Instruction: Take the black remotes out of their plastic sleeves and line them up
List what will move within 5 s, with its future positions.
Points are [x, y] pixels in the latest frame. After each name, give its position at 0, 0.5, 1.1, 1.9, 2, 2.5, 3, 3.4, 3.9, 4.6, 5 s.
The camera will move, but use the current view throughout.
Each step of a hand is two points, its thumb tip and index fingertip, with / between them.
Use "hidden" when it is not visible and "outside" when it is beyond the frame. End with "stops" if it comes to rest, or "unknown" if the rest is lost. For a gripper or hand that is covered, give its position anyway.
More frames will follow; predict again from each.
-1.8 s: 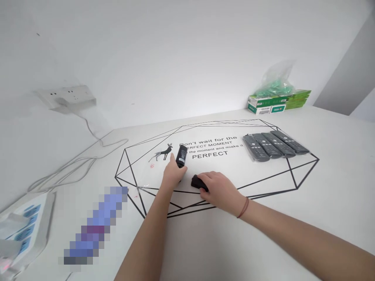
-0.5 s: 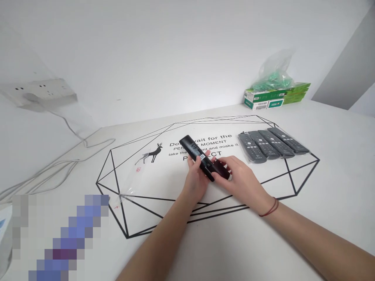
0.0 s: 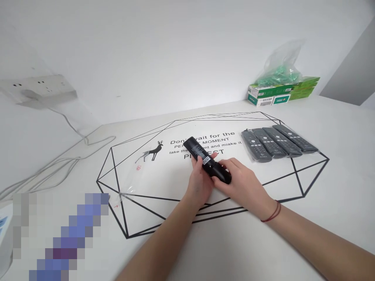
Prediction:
black remote control: [206, 160] [208, 158] [206, 162] [205, 155] [210, 155] [215, 157] [217, 160] [217, 163] [218, 170] [216, 171] [211, 181]
black battery cover: [221, 173] [217, 172] [211, 177] hidden hidden hidden hidden hidden hidden hidden hidden
clear plastic sleeve: [130, 181] [130, 181] [130, 181] [130, 181] [130, 181] [130, 181] [130, 181] [130, 181] [122, 169] [152, 143] [144, 144]
left hand: [201, 154]/[203, 152] [200, 153]/[215, 155] [203, 152]/[209, 153] [203, 152]/[206, 148] [210, 156]/[201, 144] [210, 156]/[214, 149] [212, 158]/[215, 152] [210, 157]/[216, 156] [140, 168]/[137, 163] [156, 143]/[155, 144] [150, 140]/[150, 143]
right hand: [217, 176]/[217, 167] [213, 177]/[217, 171] [209, 193]/[206, 167] [213, 181]/[206, 161] [212, 176]/[208, 160] [214, 163]/[210, 161] [221, 156]/[217, 168] [220, 158]/[215, 169] [219, 160]/[216, 175] [217, 163]/[217, 175] [206, 178]/[213, 185]

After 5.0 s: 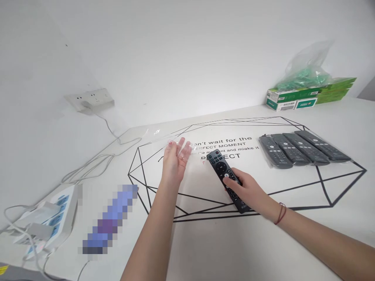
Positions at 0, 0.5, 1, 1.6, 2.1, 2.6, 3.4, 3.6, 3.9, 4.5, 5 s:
black remote control: [228, 180] [238, 176] [245, 172] [244, 174] [235, 181] [234, 183] [231, 184] [231, 184] [231, 179] [210, 165] [217, 150]
clear plastic sleeve: [172, 143] [175, 141] [192, 137] [198, 144] [189, 143] [187, 139] [189, 137] [200, 135] [212, 141] [202, 157] [218, 147]
left hand: [175, 141]/[174, 143] [182, 139]/[177, 139] [201, 140]/[193, 136] [206, 150]/[184, 140] [194, 144]/[183, 137] [194, 144]/[178, 136] [201, 144]/[187, 134] [211, 150]/[201, 136] [220, 156]/[213, 141] [201, 153]/[200, 148] [226, 162]/[221, 148]
right hand: [223, 177]/[230, 185] [223, 175]/[230, 179] [227, 169]/[231, 170] [226, 171]/[230, 173] [227, 174]/[229, 178] [226, 178]/[228, 180] [222, 181]/[225, 185] [222, 180]/[226, 184] [223, 183]/[227, 172] [221, 188]/[218, 166] [223, 179]/[225, 156]

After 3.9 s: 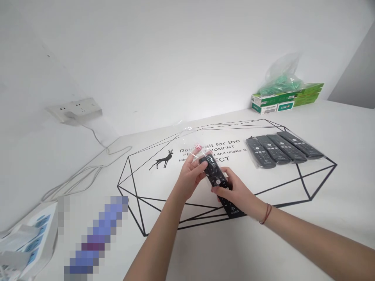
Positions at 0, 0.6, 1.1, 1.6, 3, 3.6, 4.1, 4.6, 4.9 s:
black remote control: [220, 183] [199, 171] [205, 156] [204, 156] [183, 156] [177, 157] [202, 161] [202, 168] [203, 167]
clear plastic sleeve: [197, 148] [191, 164] [204, 153] [204, 155] [192, 160] [189, 157] [202, 160] [202, 168] [203, 167]
left hand: [207, 162]/[202, 147] [191, 159]/[190, 154] [213, 167]/[210, 153] [214, 170]/[201, 150] [187, 154]/[188, 154] [186, 153]/[177, 150] [213, 162]/[208, 154] [191, 154]/[200, 153] [194, 154]/[199, 152]
right hand: [212, 187]/[216, 176] [211, 193]/[208, 171] [212, 184]/[214, 161] [217, 181]/[212, 165] [223, 175]/[221, 171] [229, 166]/[229, 163] [224, 165]/[223, 157] [224, 178]/[213, 173] [224, 182]/[208, 173]

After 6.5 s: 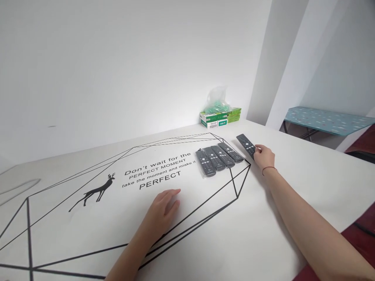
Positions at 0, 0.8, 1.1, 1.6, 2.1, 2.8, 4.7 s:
black remote control: [248, 146] [236, 155] stops
clear plastic sleeve: [248, 146] [236, 155] stops
black remote control: [206, 162] [206, 162] [206, 162] [206, 162] [206, 162] [206, 162] [177, 179]
clear plastic sleeve: [206, 162] [206, 162] [206, 162] [206, 162] [206, 162] [206, 162] [177, 179]
left hand: [176, 201]/[180, 192] [178, 205]/[185, 198] [175, 201]/[170, 178] [174, 198]/[176, 181] [175, 198]/[178, 183] [175, 198]/[177, 183] [165, 188]/[176, 185]
right hand: [256, 150]/[252, 146] [240, 148]/[237, 143] [174, 185]/[171, 181] [167, 193]/[163, 189] [168, 194]/[165, 196] [168, 193]/[166, 198] [188, 183]/[181, 180]

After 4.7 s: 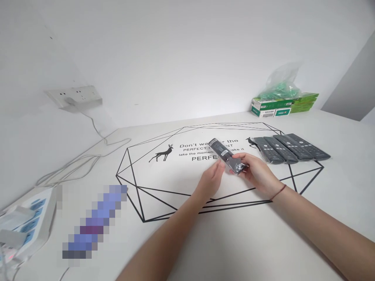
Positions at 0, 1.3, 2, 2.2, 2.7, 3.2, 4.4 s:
black remote control: [227, 156] [217, 158] [199, 151] [201, 149] [208, 161] [205, 173] [206, 172]
clear plastic sleeve: [227, 156] [217, 157] [202, 153] [205, 153] [199, 141] [161, 131] [144, 168]
left hand: [218, 161]/[225, 161] [218, 160]/[216, 156] [199, 150]/[199, 150] [198, 148]/[200, 146] [196, 146]/[199, 139] [160, 136]/[159, 130] [146, 166]/[140, 160]
right hand: [240, 162]/[233, 158] [222, 171]/[227, 174] [223, 174]/[233, 183] [229, 158]/[224, 168] [221, 170]/[210, 177] [216, 193]/[215, 192] [216, 188]/[216, 190]

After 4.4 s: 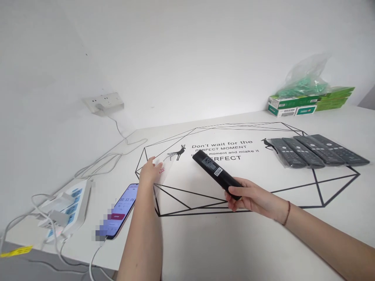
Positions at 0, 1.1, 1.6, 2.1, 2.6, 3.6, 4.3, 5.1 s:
black remote control: [217, 173] [221, 164] [223, 168] [228, 168] [220, 171] [226, 173] [198, 160] [181, 158]
clear plastic sleeve: [159, 166] [159, 177] stops
right hand: [228, 190]/[228, 191] [233, 172]/[221, 166] [225, 183]/[225, 172] [223, 186]/[223, 176] [225, 189]/[224, 169] [227, 179]/[219, 182] [229, 174]/[224, 180] [229, 174]/[227, 183]

